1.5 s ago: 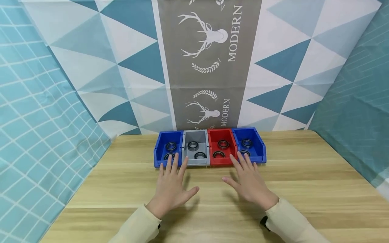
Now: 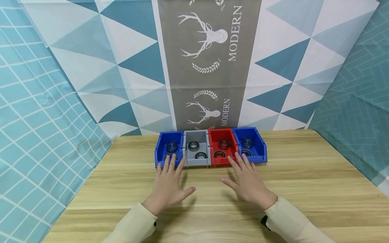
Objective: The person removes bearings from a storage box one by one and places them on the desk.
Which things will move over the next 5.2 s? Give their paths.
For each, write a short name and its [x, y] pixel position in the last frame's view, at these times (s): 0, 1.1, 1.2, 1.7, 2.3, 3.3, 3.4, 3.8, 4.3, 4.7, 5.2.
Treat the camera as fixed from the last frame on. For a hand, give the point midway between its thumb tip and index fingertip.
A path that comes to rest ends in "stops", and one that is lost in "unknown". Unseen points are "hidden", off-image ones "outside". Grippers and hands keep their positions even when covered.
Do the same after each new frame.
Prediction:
right hand: [222, 170] [218, 170] [218, 169] [215, 169] [208, 167] [190, 160] [190, 158] [185, 154] [179, 149] stops

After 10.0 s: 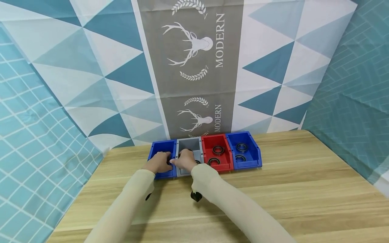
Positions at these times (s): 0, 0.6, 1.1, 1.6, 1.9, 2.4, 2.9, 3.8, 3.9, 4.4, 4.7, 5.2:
black and silver ring bearing: [167, 161] [166, 157] [165, 157] [164, 160] [162, 161] [160, 163] [159, 166] [158, 173] [159, 173] [158, 176] [159, 178] [159, 182]
left hand: [167, 163] [168, 156] [167, 157] [167, 159] [166, 160] [164, 163] [163, 165] [164, 171] [164, 172] [163, 174] [163, 176] [164, 180]

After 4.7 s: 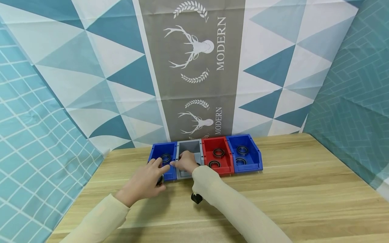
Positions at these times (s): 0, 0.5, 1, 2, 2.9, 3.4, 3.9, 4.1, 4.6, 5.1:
black and silver ring bearing: [159, 180] [159, 184] [159, 188] [158, 192] [158, 192] [159, 193] [159, 195] stops
left hand: [163, 179] [164, 183] [163, 189] [161, 193] [162, 194] [163, 195] [163, 198] stops

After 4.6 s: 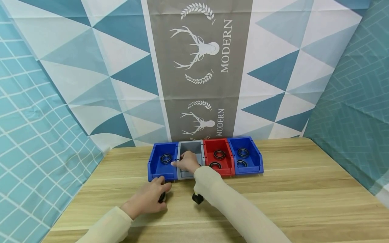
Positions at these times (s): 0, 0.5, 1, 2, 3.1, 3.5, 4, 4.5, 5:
left hand: [164, 200] [165, 200] [165, 201] [164, 203] [164, 198] [165, 192] [164, 185] [164, 173] [165, 169]

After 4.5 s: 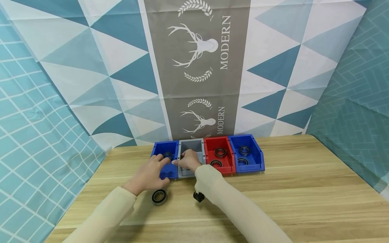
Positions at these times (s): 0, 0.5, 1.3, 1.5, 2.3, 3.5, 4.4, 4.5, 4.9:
left hand: [165, 172] [166, 168] [165, 164] [166, 162] [168, 159] [169, 158] stops

